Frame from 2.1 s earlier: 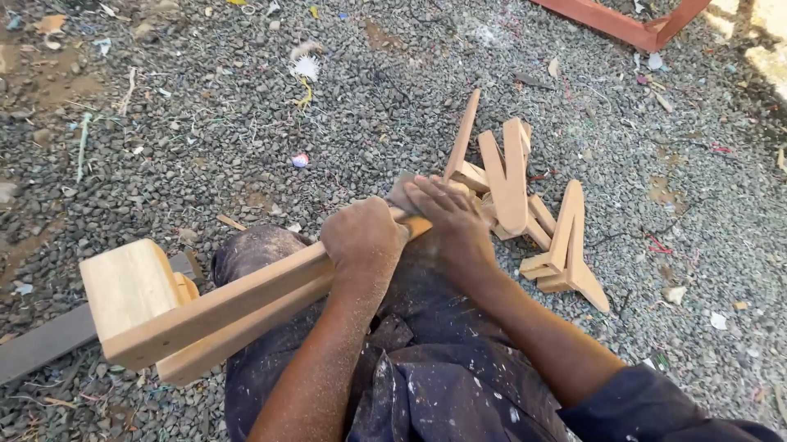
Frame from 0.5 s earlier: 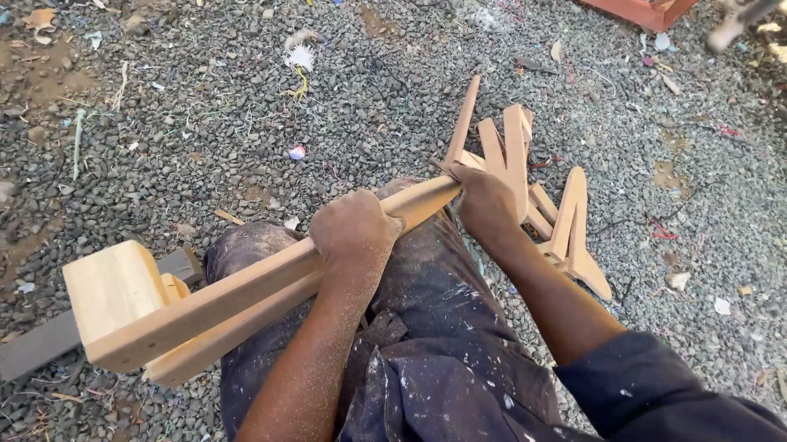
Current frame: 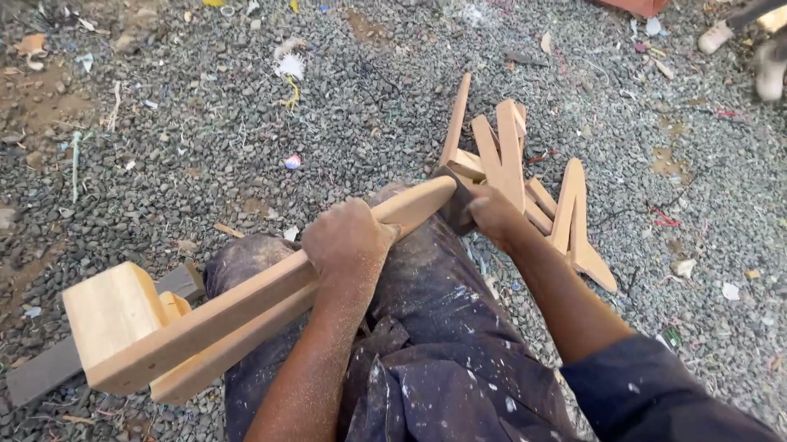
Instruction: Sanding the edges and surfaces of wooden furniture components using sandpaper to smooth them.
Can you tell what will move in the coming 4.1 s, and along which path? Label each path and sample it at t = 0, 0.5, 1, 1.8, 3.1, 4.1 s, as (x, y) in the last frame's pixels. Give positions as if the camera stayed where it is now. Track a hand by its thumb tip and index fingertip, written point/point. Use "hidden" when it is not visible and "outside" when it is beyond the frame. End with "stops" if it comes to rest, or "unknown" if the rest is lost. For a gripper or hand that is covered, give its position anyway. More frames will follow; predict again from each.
V-shaped wooden furniture leg: (256, 293) (257, 290) (253, 290) (283, 245) (297, 238) (296, 239)
dark folded sandpaper: (457, 204) (389, 193) (416, 193) (465, 214) (456, 182) (460, 175)
left hand: (379, 232)/(361, 229) (377, 226)/(366, 233) (385, 233)/(362, 232) (393, 210)/(361, 212) (427, 230)/(396, 185) (401, 192)/(390, 192)
right hand: (471, 214)/(447, 209) (420, 235)/(393, 185) (443, 201)/(408, 182) (473, 216)/(460, 205) (455, 205)/(436, 207) (434, 192)/(448, 195)

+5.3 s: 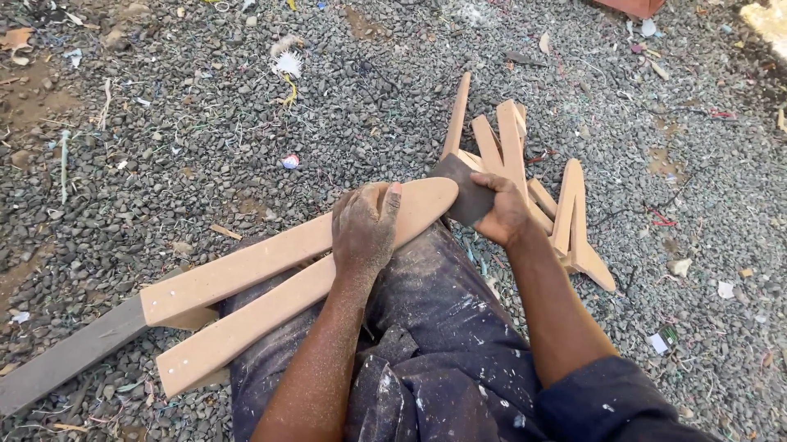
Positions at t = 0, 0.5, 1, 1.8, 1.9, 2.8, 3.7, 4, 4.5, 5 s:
dark folded sandpaper: (465, 190) (472, 215) (425, 205) (436, 201) (440, 199) (458, 199) (405, 201) (435, 171) (439, 172) (442, 170)
left hand: (399, 186)/(391, 195) (399, 194)/(388, 192) (397, 191)/(383, 190) (396, 195)/(381, 188) (394, 194)/(380, 187) (396, 191)/(382, 189) (386, 186)/(368, 178) stops
right hand: (475, 179)/(465, 174) (481, 193)/(470, 194) (429, 231)/(423, 203) (433, 236)/(433, 191) (437, 232)/(437, 187) (463, 190)/(460, 179) (390, 203)/(396, 187) (431, 182)/(435, 176) (439, 181)/(443, 183) (450, 182)/(444, 188)

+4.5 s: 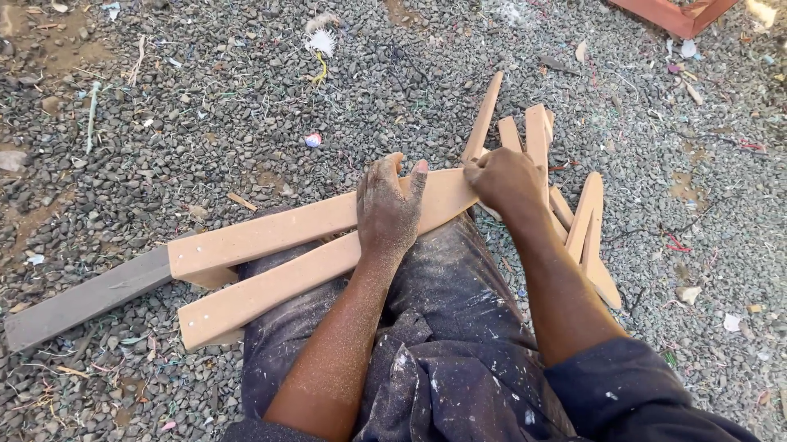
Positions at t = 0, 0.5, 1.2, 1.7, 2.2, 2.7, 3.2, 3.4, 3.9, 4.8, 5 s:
dark folded sandpaper: (471, 162) (475, 160) (485, 205) (481, 199) (484, 198) (482, 199) (500, 199) (492, 188) (490, 193) (487, 185) (485, 172)
left hand: (426, 167)/(401, 160) (423, 166)/(399, 161) (426, 167)/(402, 162) (429, 167)/(404, 164) (430, 167)/(404, 166) (427, 170)/(402, 166) (427, 171)/(403, 167) (428, 175)/(403, 168) (424, 182)/(405, 169) stops
right hand: (470, 171)/(472, 174) (482, 173)/(475, 178) (500, 176)/(486, 176) (459, 190)/(469, 189) (477, 215)/(471, 210) (477, 209)/(473, 206) (513, 208)/(502, 185) (505, 194)/(493, 174) (508, 205)/(488, 179) (481, 221)/(495, 179) (472, 201)/(465, 185)

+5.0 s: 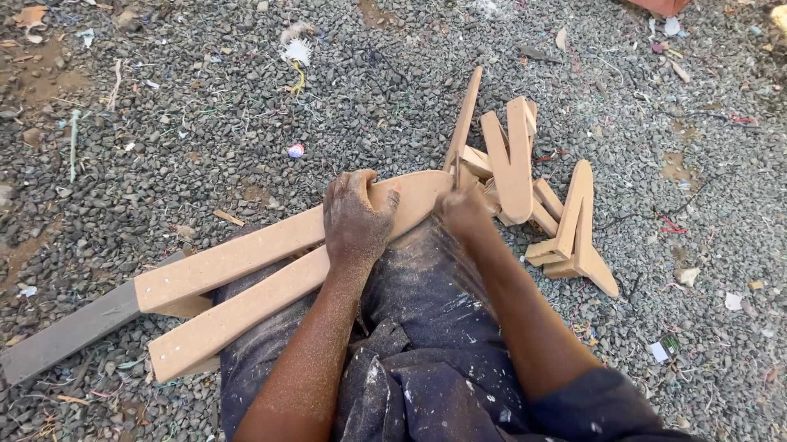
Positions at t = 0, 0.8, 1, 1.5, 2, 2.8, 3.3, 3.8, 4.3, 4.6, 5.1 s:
dark folded sandpaper: (456, 174) (463, 166) (464, 195) (433, 166) (440, 166) (463, 176) (460, 161) (446, 197) (439, 162) (476, 148) (441, 158)
left hand: (394, 194)/(371, 180) (388, 173)/(367, 175) (389, 175)/(367, 177) (389, 174)/(366, 173) (370, 171)/(350, 171) (391, 174)/(373, 184) (389, 176)/(377, 191) (387, 190)/(375, 190) stops
right hand: (445, 204)/(438, 188) (479, 194)/(464, 176) (446, 223)/(451, 194) (444, 177)/(444, 176) (469, 171)/(451, 172) (452, 202)/(464, 174) (441, 165)/(464, 160) (413, 218)/(451, 193) (460, 181)/(446, 173) (470, 157)/(481, 141) (443, 165)/(440, 165)

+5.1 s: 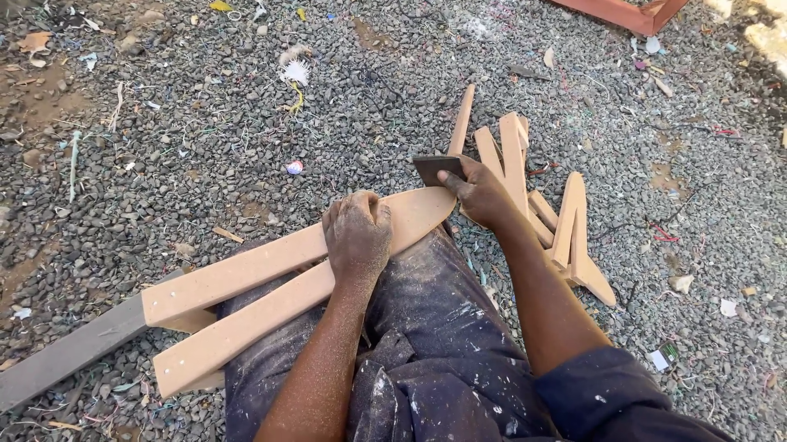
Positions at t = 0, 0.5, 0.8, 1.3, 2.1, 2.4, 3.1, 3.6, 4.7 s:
dark folded sandpaper: (438, 169) (463, 192) (444, 181) (414, 182) (414, 181) (434, 179) (436, 180) (390, 195) (398, 196)
left hand: (383, 207)/(377, 206) (385, 209)/(376, 206) (386, 210)/(377, 205) (376, 195)/(357, 192) (362, 189)/(346, 188) (362, 188)/(346, 187) (352, 189)/(337, 183) stops
right hand: (440, 176)/(438, 177) (462, 207)/(464, 209) (442, 196)/(443, 187) (435, 184)/(426, 187) (433, 183)/(426, 178) (454, 181)/(447, 180) (456, 185)/(453, 180) (414, 196)/(401, 195) (416, 198)/(401, 192)

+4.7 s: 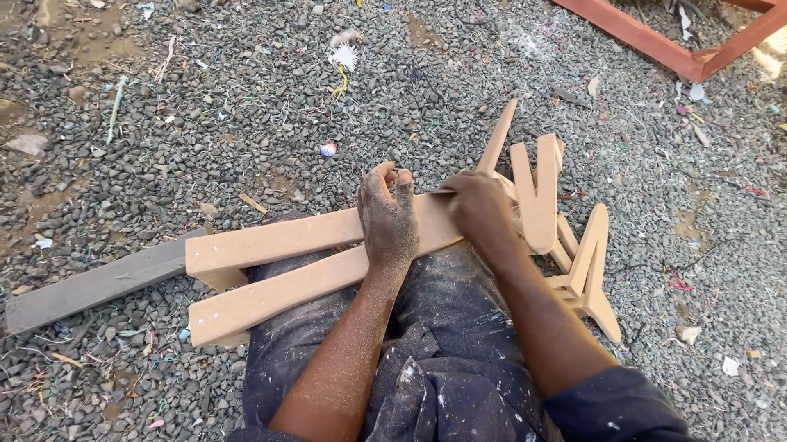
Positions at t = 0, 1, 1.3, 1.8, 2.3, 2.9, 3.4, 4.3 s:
dark folded sandpaper: (441, 193) (458, 190) (460, 194) (536, 191) (512, 204) (503, 208) (502, 205) (502, 212)
left hand: (406, 175)/(392, 169) (420, 193)/(416, 188) (431, 194)/(423, 193) (441, 201)/(430, 192) (462, 231)/(444, 191) (464, 237)/(440, 189) (473, 235)/(438, 186) (472, 234)/(436, 187)
right hand: (461, 198)/(444, 189) (471, 207)/(461, 187) (474, 214)/(466, 191) (534, 197)/(533, 192) (519, 187)/(506, 185) (527, 181)/(503, 184) (525, 182)/(500, 184) (526, 190)/(501, 188)

